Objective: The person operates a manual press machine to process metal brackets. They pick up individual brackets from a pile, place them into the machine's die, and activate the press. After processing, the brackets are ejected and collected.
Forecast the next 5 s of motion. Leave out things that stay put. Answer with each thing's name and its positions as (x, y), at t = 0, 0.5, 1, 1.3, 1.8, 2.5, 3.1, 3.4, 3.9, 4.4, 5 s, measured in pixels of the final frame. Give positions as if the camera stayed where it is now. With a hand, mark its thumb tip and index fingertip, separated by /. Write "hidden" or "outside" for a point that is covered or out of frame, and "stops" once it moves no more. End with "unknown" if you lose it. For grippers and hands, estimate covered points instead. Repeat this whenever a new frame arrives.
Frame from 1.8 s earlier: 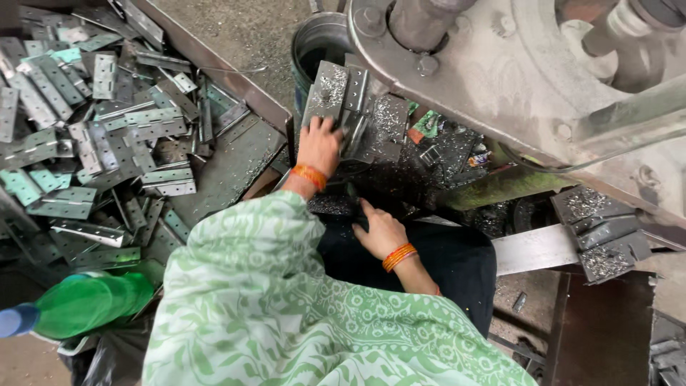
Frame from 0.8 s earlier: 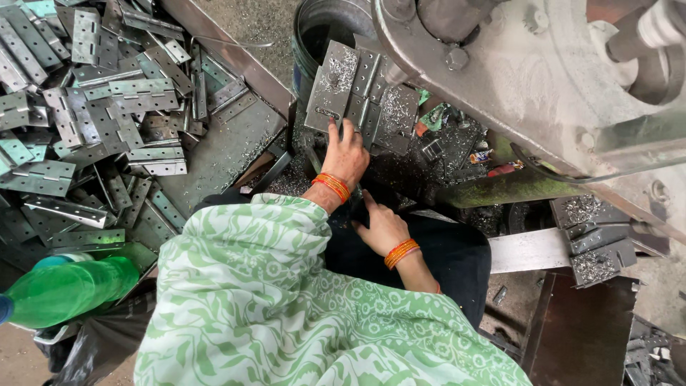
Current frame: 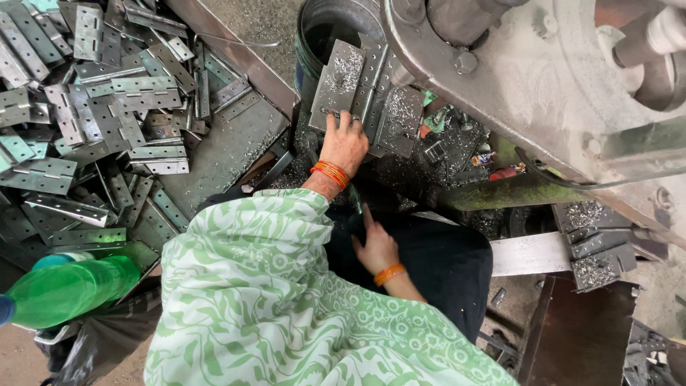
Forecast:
perforated steel hinge: (366, 112) (371, 110) (372, 109) (372, 99) (377, 89) (381, 85) (372, 87) (366, 123) (366, 134) (394, 141) (369, 121)
left hand: (357, 142)/(355, 135) (356, 140)/(356, 131) (358, 135)/(357, 129) (360, 128)/(359, 120) (363, 118)/(363, 112) (369, 117)/(368, 108) (356, 122)/(358, 110) (348, 161)/(352, 148) (353, 161)/(355, 149) (374, 128)/(378, 121) (354, 150)/(354, 139)
right hand: (354, 237)/(369, 203) (360, 227)/(376, 194) (359, 236)/(374, 202) (354, 242)/(368, 208) (362, 232)/(375, 201) (362, 232)/(374, 200) (357, 228)/(370, 197) (359, 223)/(373, 190) (356, 225)/(370, 195) (397, 160)/(407, 146) (367, 183)/(376, 157)

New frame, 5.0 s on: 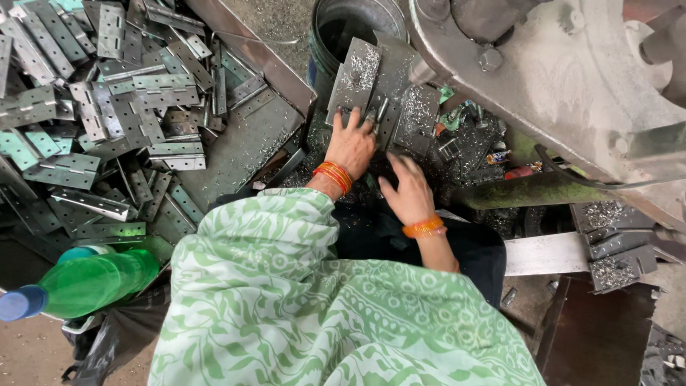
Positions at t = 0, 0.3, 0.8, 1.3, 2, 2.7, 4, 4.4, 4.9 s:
bent metal press lever with black grip: (370, 182) (370, 190) (368, 186) (366, 199) (363, 198) (366, 189) (351, 185) stops
perforated steel hinge: (382, 117) (381, 112) (377, 107) (384, 109) (382, 94) (383, 80) stops
perforated steel hinge: (175, 149) (175, 149) (175, 149) (175, 149) (175, 149) (175, 149) (164, 152) (191, 142) (234, 120)
left hand: (367, 146)/(366, 135) (371, 137)/(370, 128) (370, 140)/(364, 131) (370, 139)/(367, 128) (372, 126)/(369, 118) (371, 118)/(369, 104) (186, 164)/(188, 153) (192, 167)/(199, 155) (220, 154)/(232, 131)
right hand: (380, 180)/(389, 154) (371, 231)/(386, 196) (368, 228)/(385, 192) (363, 241)/(379, 207) (362, 235)/(377, 203) (367, 230)/(382, 195) stops

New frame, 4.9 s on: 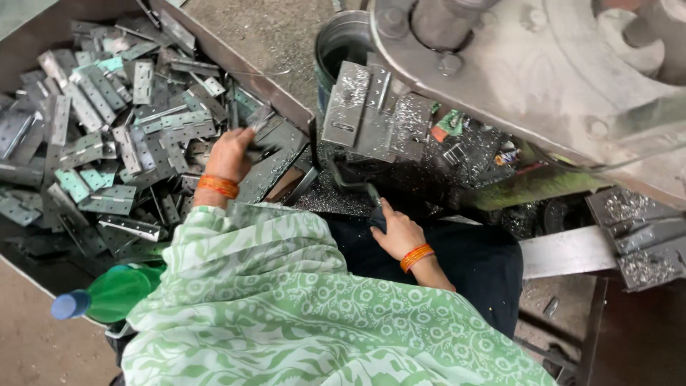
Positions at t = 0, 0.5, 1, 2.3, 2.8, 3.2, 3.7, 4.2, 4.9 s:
bent metal press lever with black grip: (364, 188) (379, 190) (378, 191) (376, 188) (374, 201) (371, 203) (379, 192) (378, 199) (376, 198)
perforated steel hinge: (381, 89) (381, 89) (381, 89) (395, 78) (394, 80) (398, 77) (401, 79) (404, 75) (404, 69)
perforated steel hinge: (257, 121) (397, 137) (391, 128) (383, 114) (382, 117) (383, 115) (384, 116) (386, 111) (389, 104)
left hand: (243, 153)/(256, 132) (367, 128)/(374, 106) (377, 152)/(375, 147) (380, 137)/(379, 134) (378, 140)/(376, 133) (383, 141)/(377, 135) (382, 140)/(377, 134) (382, 138)/(380, 133) (383, 129)/(382, 125)

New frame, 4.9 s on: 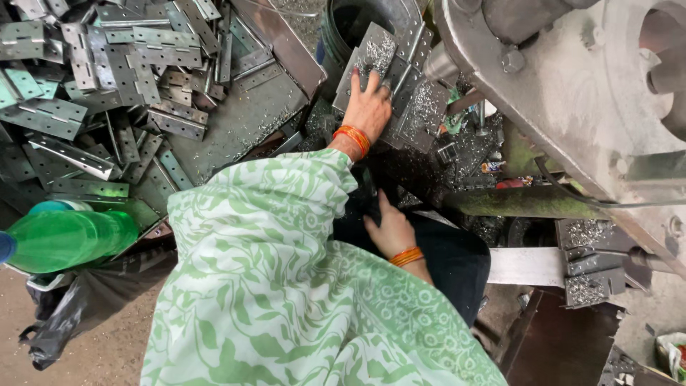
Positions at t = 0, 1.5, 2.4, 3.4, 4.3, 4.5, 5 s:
bent metal press lever with black grip: (367, 182) (367, 179) (369, 178) (369, 178) (355, 195) (362, 191) (360, 198)
perforated steel hinge: (399, 84) (393, 84) (399, 130) (387, 100) (391, 90) (393, 91) (398, 85)
left hand: (381, 109)/(379, 104) (373, 119)/(373, 109) (380, 139)/(384, 126) (372, 129)/(371, 119) (376, 119)/(376, 108) (376, 113)/(377, 103) (376, 110)/(377, 100)
right hand: (365, 219)/(382, 188) (365, 216)/(382, 185) (394, 176)/(417, 151) (369, 215)/(386, 183) (349, 233)/(368, 203) (357, 233)/(376, 199) (354, 234)/(372, 204)

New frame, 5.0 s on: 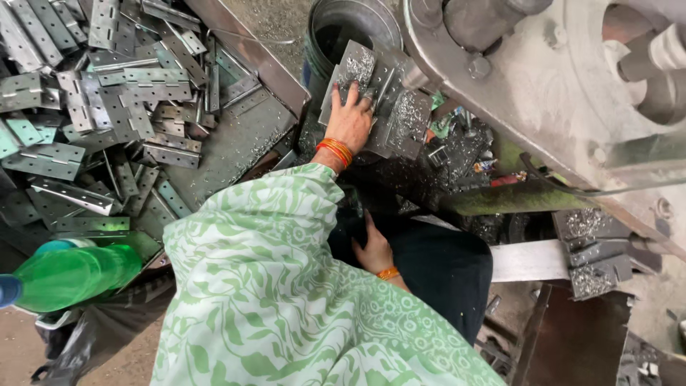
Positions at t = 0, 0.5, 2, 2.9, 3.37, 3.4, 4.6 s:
bent metal press lever with black grip: (356, 203) (354, 200) (343, 181) (362, 184) (356, 193) (354, 198) (348, 202)
perforated steel hinge: (383, 90) (387, 78) (384, 79) (384, 79) (382, 67) (382, 67) hidden
perforated steel hinge: hidden hidden (140, 129) (374, 118) (370, 110) (369, 110) (376, 87)
left hand: (364, 116)/(364, 107) (371, 113)/(371, 101) (142, 147)/(129, 133) (363, 155)/(361, 140) (357, 138)/(356, 133) (357, 138)/(357, 132) (363, 113)/(365, 102)
right hand: (352, 238)/(367, 207) (352, 239)/(367, 206) (360, 226)/(371, 192) (359, 221)/(374, 186) (352, 234)/(367, 200) (349, 236)/(364, 203) (345, 238)/(359, 205)

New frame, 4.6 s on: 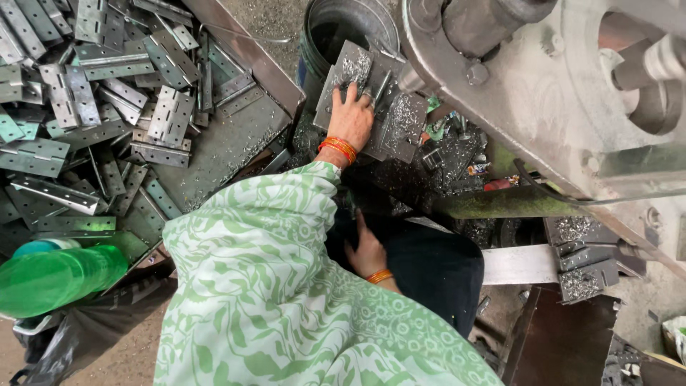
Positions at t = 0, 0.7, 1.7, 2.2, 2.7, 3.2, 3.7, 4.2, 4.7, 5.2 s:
bent metal press lever with black grip: (348, 203) (354, 196) (358, 189) (362, 187) (362, 186) (362, 186) (362, 186) (355, 198) stops
perforated steel hinge: (381, 88) (387, 81) (383, 85) (370, 131) (376, 149) (374, 128) (374, 114) (377, 109) (380, 97) (383, 90)
left hand: (367, 113)/(368, 103) (372, 112)/(371, 101) (366, 121)/(369, 104) (349, 157)/(351, 145) (357, 156)/(365, 139) (348, 126)/(354, 103) (362, 137)/(363, 122) (362, 138)/(361, 129) (363, 127)/(367, 116) (366, 122)/(369, 111)
right hand: (344, 238)/(360, 205) (352, 232)/(367, 200) (358, 226)/(372, 194) (360, 222)/(375, 190) (376, 198)/(392, 168) (386, 159)/(391, 145) (362, 224)/(376, 192) (353, 238)/(369, 202) (350, 244)/(367, 208) (352, 238)/(366, 204)

